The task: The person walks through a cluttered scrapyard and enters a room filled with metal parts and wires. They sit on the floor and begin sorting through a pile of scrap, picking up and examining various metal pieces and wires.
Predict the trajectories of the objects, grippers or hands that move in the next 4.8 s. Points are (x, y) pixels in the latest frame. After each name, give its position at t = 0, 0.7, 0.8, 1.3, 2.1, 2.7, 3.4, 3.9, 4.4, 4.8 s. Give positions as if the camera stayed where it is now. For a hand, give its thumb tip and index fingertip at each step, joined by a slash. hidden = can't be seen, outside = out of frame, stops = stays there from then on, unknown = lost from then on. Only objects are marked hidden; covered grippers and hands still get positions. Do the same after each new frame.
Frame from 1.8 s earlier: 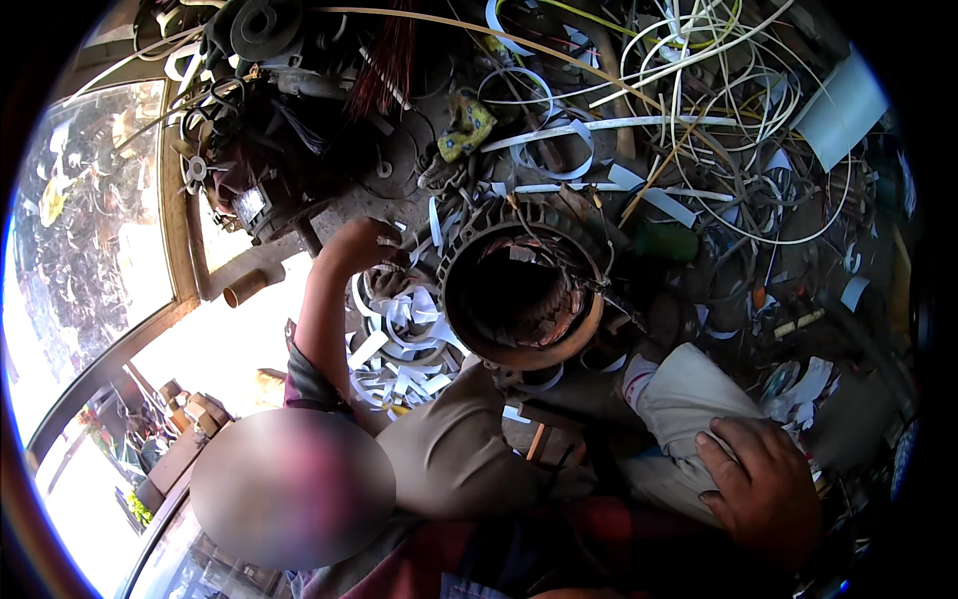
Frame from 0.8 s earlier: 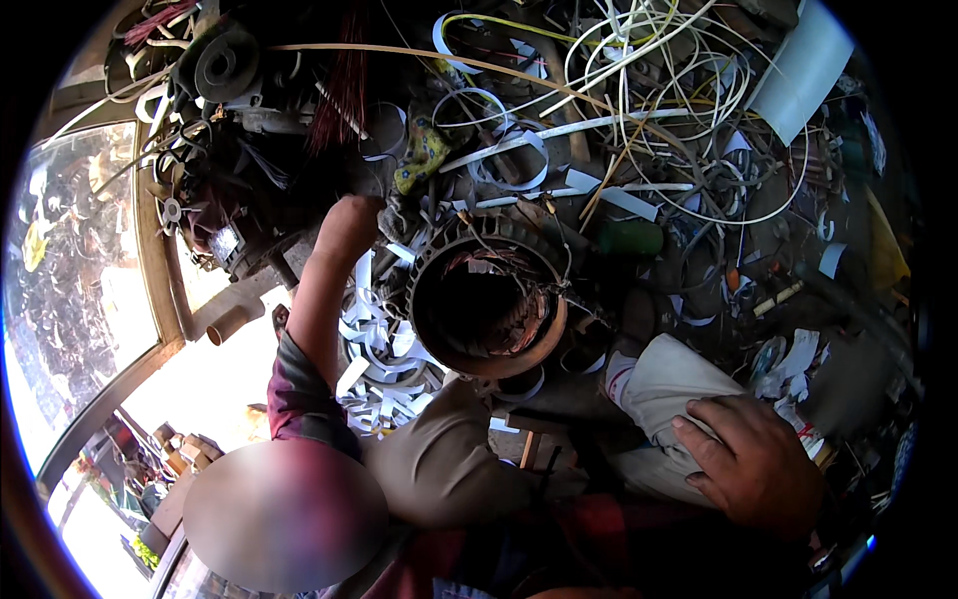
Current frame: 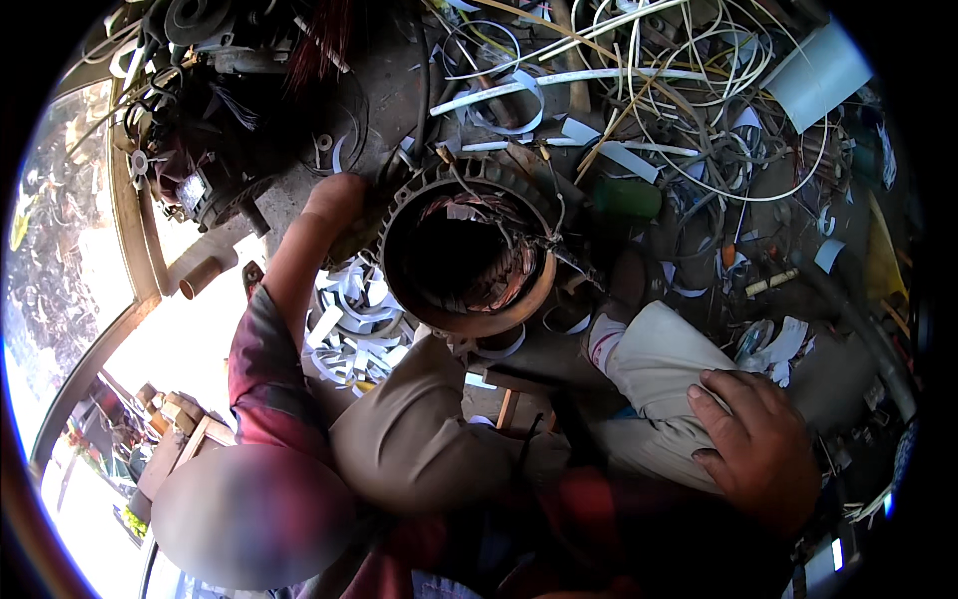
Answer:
yellow-green work glove: (353, 240) (368, 336) (368, 336) (368, 336) (368, 336) hidden hidden hidden hidden hidden
grey rubber hose: (422, 93) (422, 93) (422, 93) (422, 93) (362, 205) (273, 386) (305, 355) (361, 306) (456, 456) (448, 463)
left hand: (357, 198)/(358, 200) (361, 205)/(358, 173) (357, 231)/(351, 212) (396, 192)/(388, 177) (378, 272)/(378, 275) (195, 383)/(192, 368) unknown
right hand: (702, 462)/(700, 394) (687, 479)/(679, 420) (682, 485)/(673, 427) (671, 496)/(675, 445) (694, 461)/(696, 410) (645, 475)/(647, 427) (374, 512)/(320, 469) (391, 362)/(370, 333) (493, 403)/(504, 372) (484, 564)/(533, 507)

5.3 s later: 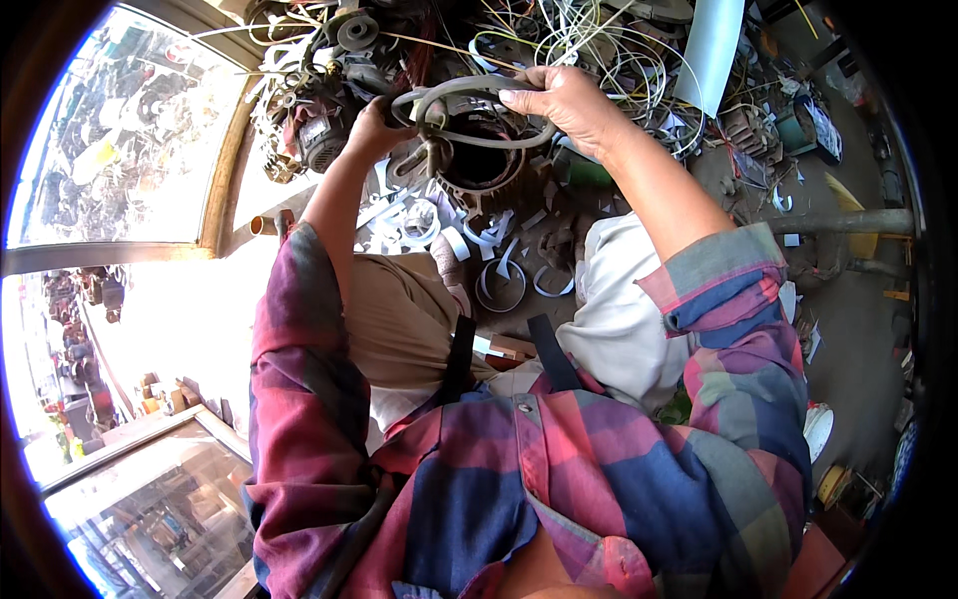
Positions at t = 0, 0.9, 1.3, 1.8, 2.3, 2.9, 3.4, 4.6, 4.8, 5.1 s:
grey rubber hose: (467, 90) (490, 61) (494, 124) outside (321, 72) (321, 72) (321, 72) hidden hidden hidden
left hand: (420, 138)/(398, 108) (319, 186)/(320, 180) (482, 160)/(482, 107) (220, 33)/(218, 42) (430, 172)/(445, 147) (426, 225)/(433, 204) (422, 232)/(431, 211) (327, 322)/(318, 311) (378, 364)/(362, 354) (398, 348)/(387, 358)
right hand: (502, 101)/(501, 96) (545, 74)/(545, 77) (521, 145)/(516, 126) (606, 118)/(597, 84) (608, 122)/(595, 89) (623, 199)/(617, 181) (682, 219)/(677, 211) (642, 105)/(634, 95) (672, 112)/(666, 102) (661, 131)/(656, 124)

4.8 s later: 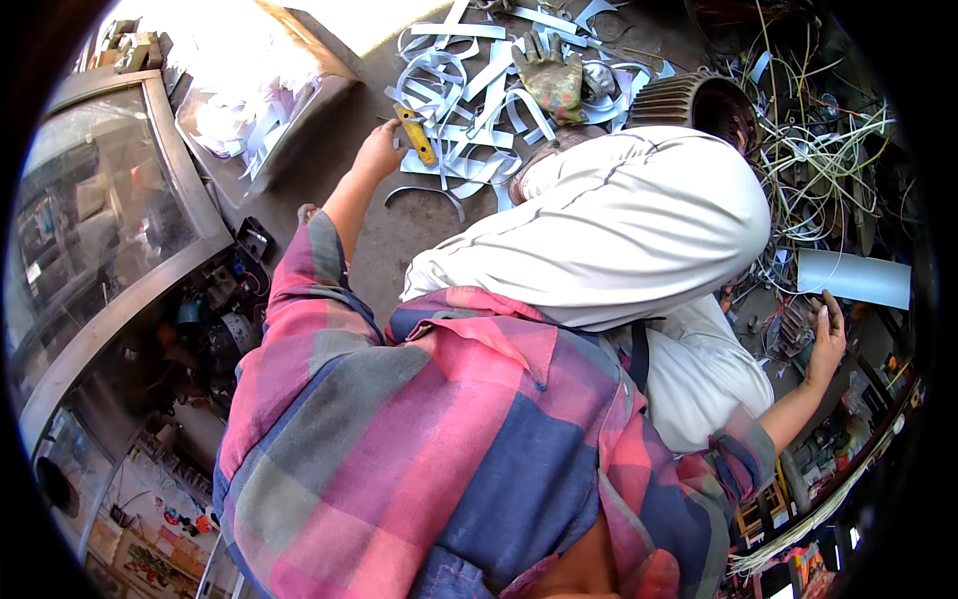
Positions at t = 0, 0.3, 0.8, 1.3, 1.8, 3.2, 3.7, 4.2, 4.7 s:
yellow-green work glove: (551, 79) (551, 79) (551, 79) (551, 79) (551, 79) (556, 66) (478, 188) (473, 201) (473, 201)
flat yellow tool: (416, 135) (413, 126) (387, 164) (392, 163) (420, 10) hidden hidden hidden hidden
dark crumpled rag: outside outside outside outside outside (529, 54) (475, 177) (449, 197) (449, 197)
left hand: (405, 148)/(396, 123) (434, 147)/(411, 146) (377, 166)/(385, 172) (393, 183)/(401, 175) (411, 20)/(418, 28) (562, 88)/(568, 67) (482, 171)/(502, 168) (470, 5)/outside (536, 61)/(521, 31)
right hand: (827, 309)/(828, 294) (812, 304)/(811, 291) (811, 305)/(809, 290) (807, 307)/(806, 291) (805, 311)/(805, 295) (794, 324)/(795, 306) (786, 336)/(788, 316) (785, 338)/(787, 317) (793, 318)/(790, 298)

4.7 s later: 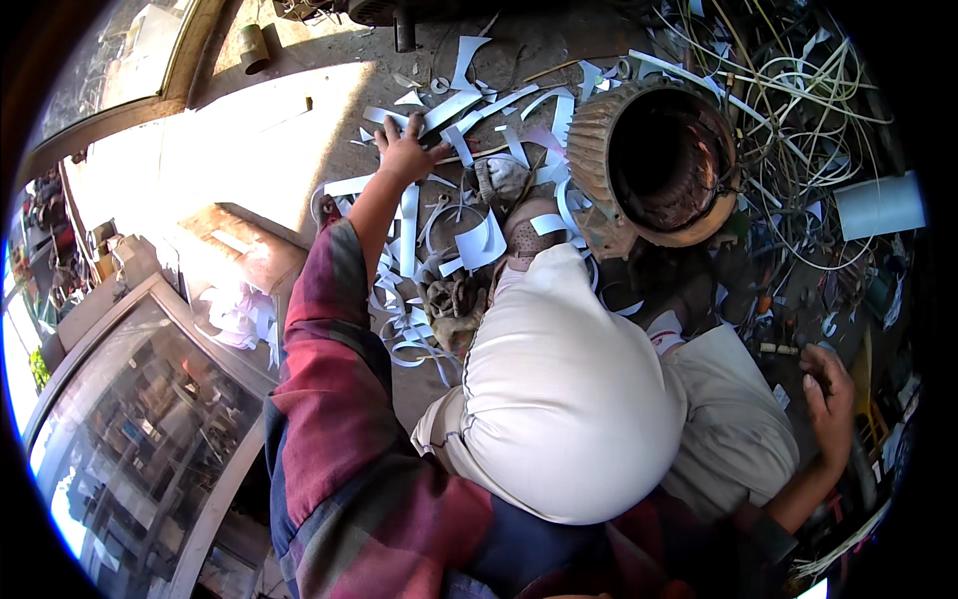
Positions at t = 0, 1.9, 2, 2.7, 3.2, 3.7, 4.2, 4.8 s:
bunch of white paper scraps: (412, 240) (427, 269) (431, 265) (455, 260) (452, 272) (517, 266) stops
balled grey-white glove: (498, 177) (444, 292) (445, 295) hidden hidden hidden hidden hidden
left hand: (448, 150)/(419, 120) (416, 318)/(394, 326) (442, 298)/(414, 299) (329, 203)/(294, 200) (528, 318)/(524, 278) (400, 296)/(377, 295) (392, 261)/(383, 236) (479, 324)/(485, 291)
right hand: (813, 387)/(812, 355) (828, 348)/(829, 327) (827, 351)/(827, 333) (824, 341)/(824, 320) (817, 331)/(817, 308) (820, 333)/(819, 307) (817, 351)/(818, 325) (804, 430)/(817, 396)

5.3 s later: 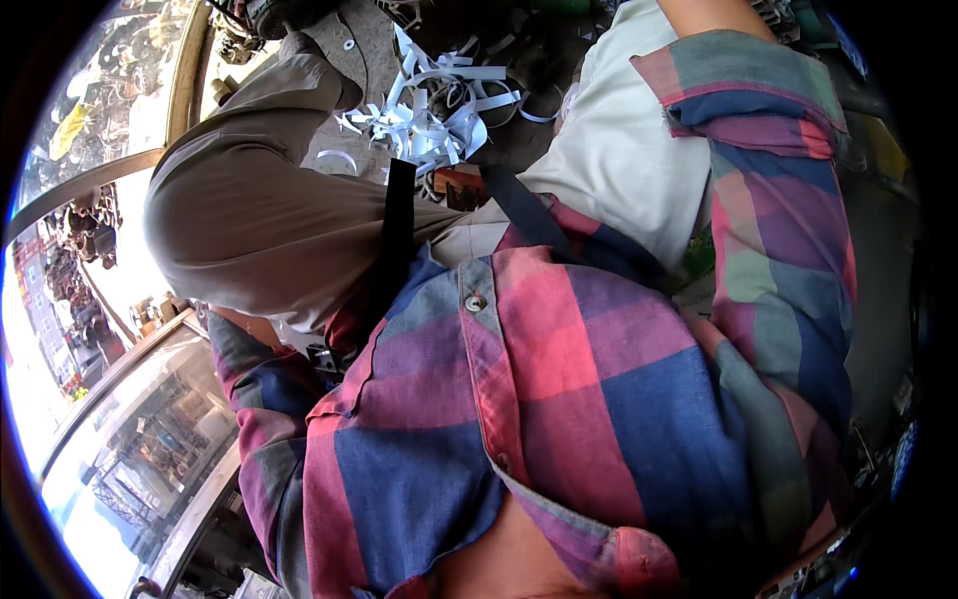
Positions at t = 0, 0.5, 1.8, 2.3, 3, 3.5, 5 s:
left hand: (205, 228)/(196, 218) (180, 90)/(188, 74) (161, 225)/(159, 226) (235, 256)/(232, 254) (228, 264)/(228, 268) (391, 312)/(392, 302) (438, 114)/(431, 107)
right hand: outside (491, 93)/(481, 94) (354, 64)/(347, 67) (436, 73)/(438, 75) (451, 73)/(457, 75) (513, 92)/(518, 92) (495, 80)/(490, 72)

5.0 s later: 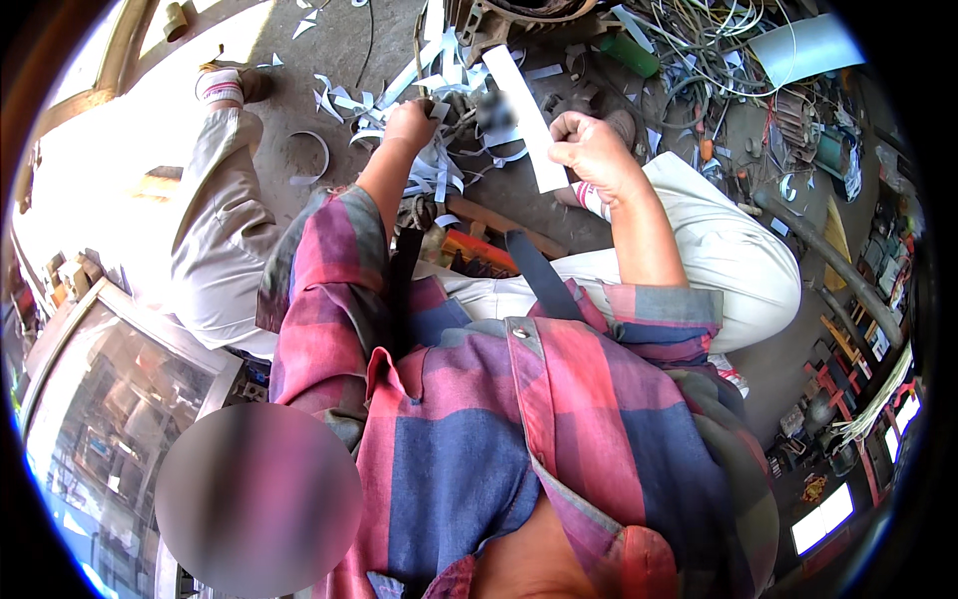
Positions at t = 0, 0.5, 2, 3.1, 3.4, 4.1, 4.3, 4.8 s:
long white paper strip: (524, 117) (486, 91) (497, 141) (525, 158) (528, 147) (511, 152) (510, 153) (518, 146)
long white paper strip: (439, 109) (472, 125) (494, 135) hidden hidden hidden hidden hidden
curved white paper strip: hidden hidden hidden (422, 32) (431, 58) (502, 137) (502, 138) (514, 129)
left hand: (437, 122)/(429, 108) (454, 85)/(454, 74) (476, 113)/(479, 109) (431, 38)/(422, 44) (432, 69)/(433, 79) (460, 146)/(443, 138) outside (409, 43)/(417, 17)
right hand: (549, 150)/(546, 137) (511, 146)/(501, 125) (496, 138)/(501, 127) (509, 151)/(509, 145) (514, 131)/(514, 130) (503, 142)/(496, 139) (502, 150)/(494, 140) (513, 131)/(504, 131)

